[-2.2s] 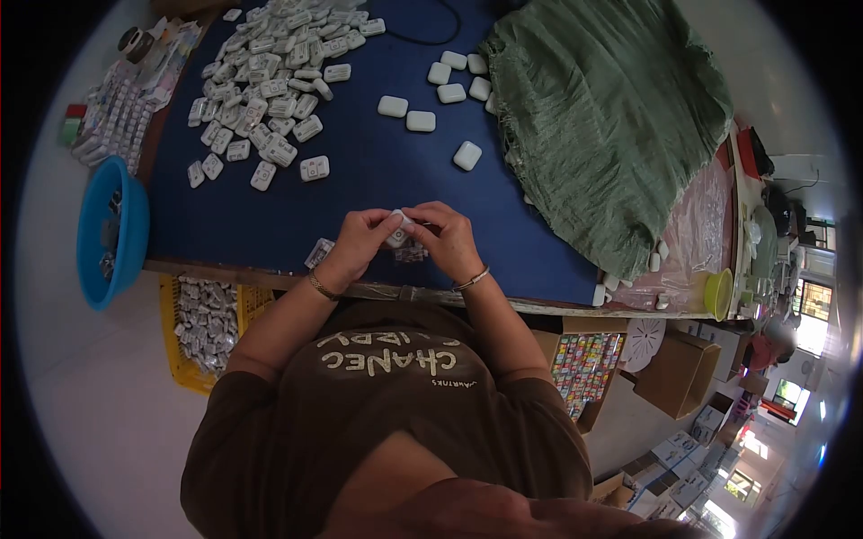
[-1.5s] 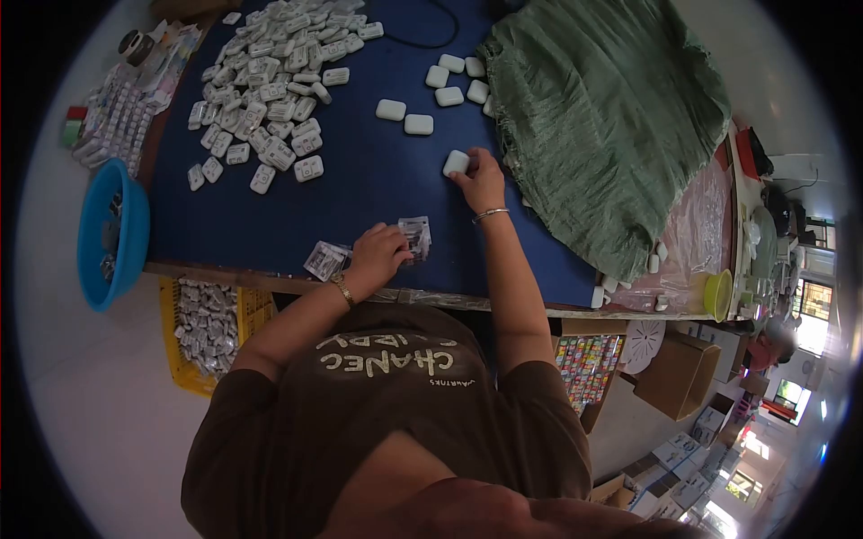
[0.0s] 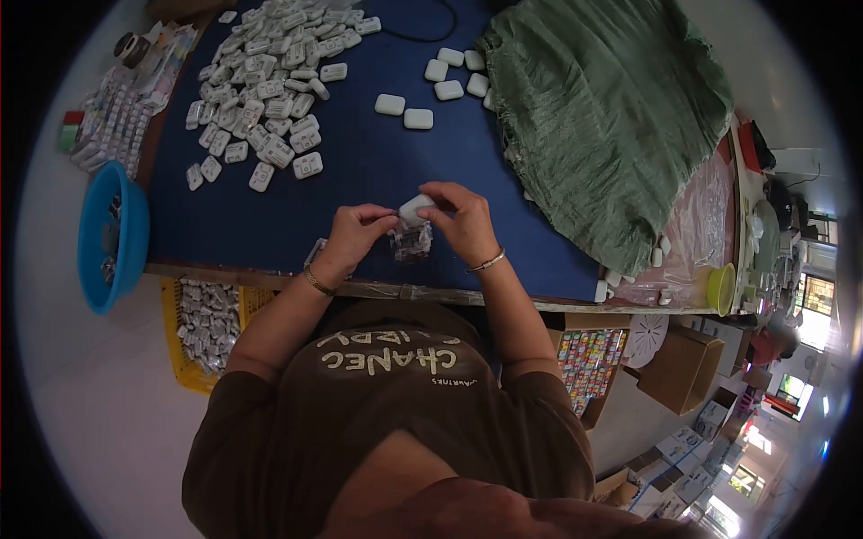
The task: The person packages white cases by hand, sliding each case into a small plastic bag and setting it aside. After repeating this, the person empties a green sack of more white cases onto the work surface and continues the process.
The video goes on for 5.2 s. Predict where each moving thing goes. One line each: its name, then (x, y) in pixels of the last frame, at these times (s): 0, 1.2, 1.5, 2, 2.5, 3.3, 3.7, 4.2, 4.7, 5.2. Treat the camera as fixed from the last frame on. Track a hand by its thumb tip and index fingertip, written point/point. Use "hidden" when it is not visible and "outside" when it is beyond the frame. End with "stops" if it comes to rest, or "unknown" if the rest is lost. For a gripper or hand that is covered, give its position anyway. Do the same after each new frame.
white case: (417, 210) (298, 152) stops
white case: (418, 119) (418, 119) (419, 118) (396, 208) (410, 181) (397, 196) (393, 198) (394, 206) (387, 210) (270, 222)
small clear plastic bag: (401, 222) (300, 149) hidden hidden hidden hidden hidden hidden hidden hidden
small clear plastic bag: hidden hidden (406, 236) (380, 197) (388, 206) (393, 208) (391, 203) (393, 209) (387, 210) (272, 222)
left hand: (395, 222)/(397, 217) (408, 252)/(403, 238) (409, 253)/(403, 252) (367, 194)/(378, 198) (375, 205)/(380, 206) (384, 210)/(382, 200) (388, 208)/(387, 199) (389, 207)/(393, 208) (385, 205)/(390, 199) (418, 257)/(412, 249)
right hand: (420, 210)/(426, 190) (427, 183)/(424, 175) (423, 114)/(433, 96) (404, 211)/(401, 195) (420, 183)/(424, 160) (404, 196)/(409, 180) (401, 196)/(405, 183) (402, 200)/(403, 188) (395, 211)/(391, 192) (418, 130)/(418, 120)

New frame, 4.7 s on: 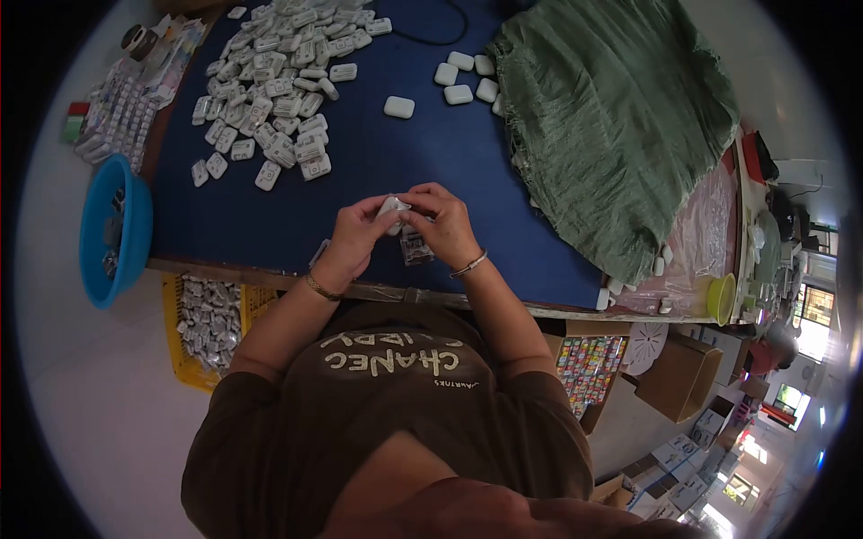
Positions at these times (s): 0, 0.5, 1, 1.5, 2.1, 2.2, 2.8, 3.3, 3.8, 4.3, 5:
green woven sack: (614, 124) (614, 124) (614, 124) (614, 124) (614, 124) (614, 124) (614, 124) (614, 124) (614, 124) (651, 96) (670, 75)
white case: (394, 213) (277, 222) stops
white case: (399, 106) (399, 106) (399, 161) (425, 194) (428, 200) (425, 199) (411, 202) (403, 219) (281, 152) hidden hidden
small clear plastic bag: (394, 213) (278, 221) hidden hidden hidden hidden hidden hidden hidden hidden hidden
small clear plastic bag: hidden hidden (395, 207) (394, 202) (409, 209) (413, 208) (410, 204) (404, 217) (281, 151) hidden hidden
left hand: (393, 208)/(398, 202) (423, 261)/(418, 253) (383, 206)/(390, 209) (380, 199)/(387, 199) (401, 211)/(401, 202) (406, 210)/(406, 200) (406, 203)/(410, 200) (404, 201)/(408, 202) (298, 146)/(288, 127) (527, 148)/(527, 141) (582, 34)/(582, 29)
right hand: (403, 215)/(399, 196) (427, 133)/(428, 124) (399, 178)/(394, 151) (428, 198)/(429, 174) (433, 200)/(435, 173) (432, 198)/(436, 176) (425, 199)/(423, 184) (414, 212)/(412, 200) (458, 196)/(458, 180) (630, 157)/(631, 150) (727, 116)/(732, 108)

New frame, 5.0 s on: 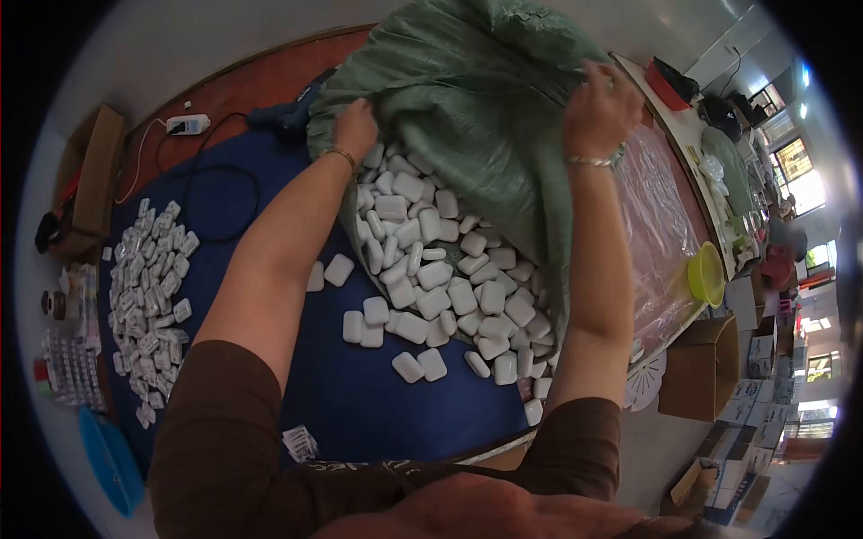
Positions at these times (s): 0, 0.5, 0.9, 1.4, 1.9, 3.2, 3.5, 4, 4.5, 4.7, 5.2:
green woven sack: (479, 88) (475, 91) (472, 129) (464, 177) (451, 192) (456, 192) (461, 156) stops
heap of white cases: (445, 269) (445, 269) (458, 298) (430, 325) (428, 340) (396, 358) (388, 351) (380, 339) stops
stack of small plastic bags: (301, 443) (301, 443) (301, 443) (301, 443) (301, 443) (301, 443) (301, 443) (301, 443) (291, 490) (269, 502) outside
left hand: (371, 111)/(370, 102) (371, 200)/(365, 186) (457, 253)/(462, 243) unknown
right hand: (586, 84)/(585, 67) (516, 125)/(527, 107) (530, 122)/(541, 109) (513, 149)/(522, 137) (477, 186)/(485, 175) (422, 273)/(432, 254) (401, 276)/(408, 256) (426, 378)/(418, 369) (298, 443)/(283, 434) (311, 434)/(300, 427) (326, 451)/(305, 436)

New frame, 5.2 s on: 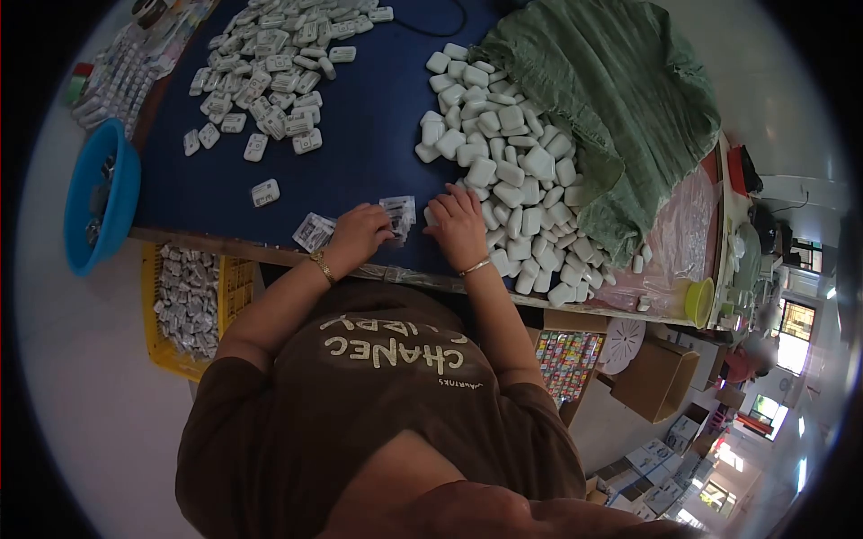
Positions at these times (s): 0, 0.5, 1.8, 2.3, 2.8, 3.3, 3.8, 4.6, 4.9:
white case: (431, 216) (408, 229) (420, 197) (408, 205) (387, 215) (381, 229) (275, 168) stops
white case: hidden hidden hidden hidden hidden (478, 172) (471, 178) (400, 240) (406, 226)
small clear plastic bag: hidden (386, 223) (397, 214) (395, 211) (385, 215) (379, 228) (269, 168) hidden hidden
left hand: (390, 238)/(386, 229) (385, 208)/(395, 217) (383, 221)/(385, 216) (389, 221)/(390, 209) (390, 216)/(394, 215) (382, 211)/(385, 214) (391, 241)/(385, 230) (392, 207)/(397, 216) (391, 207)/(396, 211)
right hand: (429, 230)/(432, 202) (404, 228)/(410, 214) (425, 202)/(430, 186) (410, 211)/(418, 197) (401, 214)/(400, 203) (389, 224)/(388, 210) (464, 182)/(476, 165) (407, 239)/(408, 224) (413, 229)/(415, 213)

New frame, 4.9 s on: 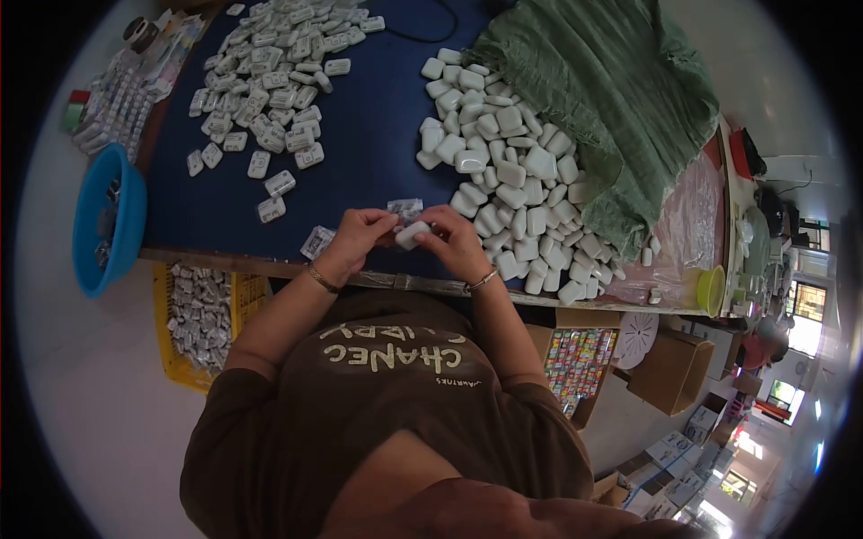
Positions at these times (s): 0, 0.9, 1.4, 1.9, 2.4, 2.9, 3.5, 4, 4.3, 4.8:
white case: (411, 234) (410, 210) (397, 223) (278, 155) stops
white case: hidden hidden hidden (443, 226) (427, 225) (414, 220) (422, 198) (411, 209) (402, 210) (400, 219)
small clear plastic bag: (401, 222) (403, 216) (398, 224) (276, 159) hidden hidden hidden hidden hidden hidden
small clear plastic bag: hidden hidden hidden hidden (398, 230) (391, 224) (396, 210) (399, 212) stops
left hand: (396, 216)/(401, 219) (398, 219)/(400, 211) (398, 214)/(406, 218) (391, 239)/(387, 228) (389, 220)/(392, 224) (386, 210)/(394, 212) (380, 210)/(383, 208) (388, 214)/(390, 208) (394, 220)/(393, 209) (396, 224)/(399, 225)
right hand: (419, 237)/(420, 220) (420, 213)/(427, 200) (411, 217)/(409, 208) (449, 225)/(444, 212) (428, 239)/(432, 223) (415, 229)/(422, 203) (430, 201)/(434, 184) (417, 210)/(424, 196) (409, 212)/(418, 202) (408, 215)/(414, 206)

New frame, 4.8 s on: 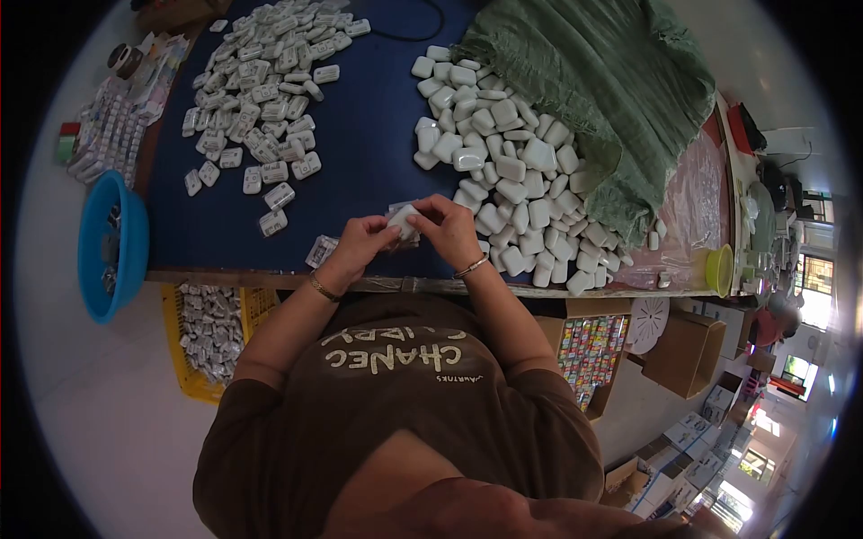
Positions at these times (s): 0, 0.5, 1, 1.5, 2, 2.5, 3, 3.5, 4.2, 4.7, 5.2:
white case: (402, 222) (399, 222) (391, 234) (294, 172) stops
white case: hidden hidden hidden (484, 219) (412, 228) (428, 199) (416, 209) (399, 217) (302, 190) stops
white case: (468, 159) (468, 159) (468, 159) (468, 159) (468, 159) (468, 159) (468, 159) (468, 159) (465, 157) (415, 223) (424, 201)
small clear plastic bag: (402, 222) (399, 222) (391, 234) (292, 174) hidden hidden hidden hidden hidden hidden hidden
small clear plastic bag: hidden hidden hidden hidden (397, 222) (403, 215) (406, 214) (399, 217) (301, 190) hidden hidden
left hand: (398, 228)/(401, 228) (396, 225)/(397, 220) (394, 220)/(396, 215) (405, 243)/(401, 233) (394, 213)/(400, 216) (392, 217)/(395, 215) (401, 222)/(402, 213) (401, 217)/(405, 216) (404, 239)/(400, 229) (389, 214)/(393, 219) (390, 217)/(393, 215)
right hand: (410, 218)/(415, 208) (407, 220)/(411, 211) (402, 228)/(399, 214) (489, 219)/(490, 208) (420, 229)/(426, 220) (436, 203)/(443, 191) (422, 212)/(430, 201) (415, 216)/(417, 209) (471, 170)/(475, 146) (420, 230)/(421, 206) (431, 204)/(437, 186)

